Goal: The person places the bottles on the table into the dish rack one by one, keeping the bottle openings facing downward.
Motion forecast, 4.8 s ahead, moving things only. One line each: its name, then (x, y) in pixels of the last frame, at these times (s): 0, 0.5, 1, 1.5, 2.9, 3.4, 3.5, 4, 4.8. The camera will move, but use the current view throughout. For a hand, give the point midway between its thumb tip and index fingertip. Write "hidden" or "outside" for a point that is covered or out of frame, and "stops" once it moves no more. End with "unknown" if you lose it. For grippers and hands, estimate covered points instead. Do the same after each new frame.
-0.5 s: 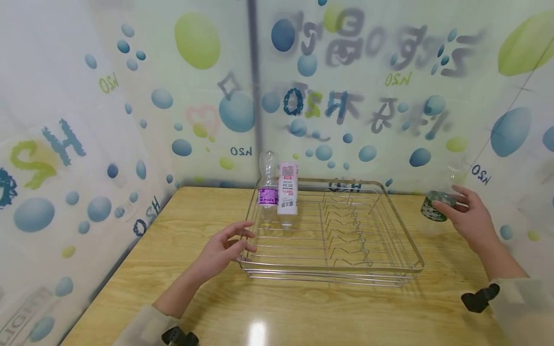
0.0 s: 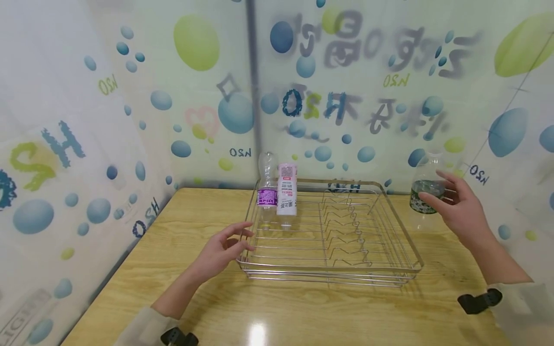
clear plastic bottle with green label: (427, 194) (418, 187) (393, 192) (366, 203) (337, 227) (324, 223) (324, 223) (321, 220) (316, 212)
left hand: (245, 233) (246, 233) (243, 229) (261, 220) (304, 230) (289, 226) (288, 227) (295, 224) (303, 219)
right hand: (424, 183) (414, 177) (385, 184) (354, 202) (325, 227) (341, 218) (342, 218) (339, 212) (324, 183)

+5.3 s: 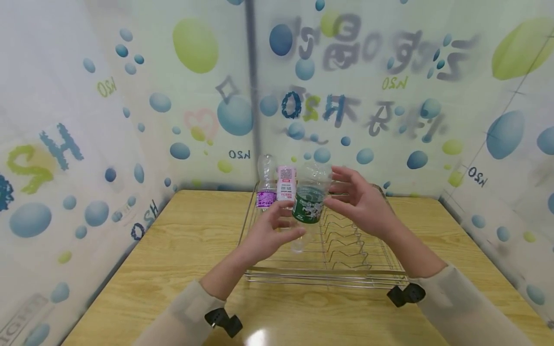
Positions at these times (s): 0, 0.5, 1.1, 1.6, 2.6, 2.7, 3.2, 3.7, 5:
clear plastic bottle with green label: (308, 207) (309, 209) (310, 210) (313, 208) (317, 193) (316, 189) (313, 169) (310, 166) (307, 188)
left hand: (296, 216) (298, 215) (299, 217) (270, 219) (243, 236) stops
right hand: (325, 185) (311, 198) (309, 199) (313, 197) (318, 181) (318, 177) (313, 156) (310, 153) (307, 174)

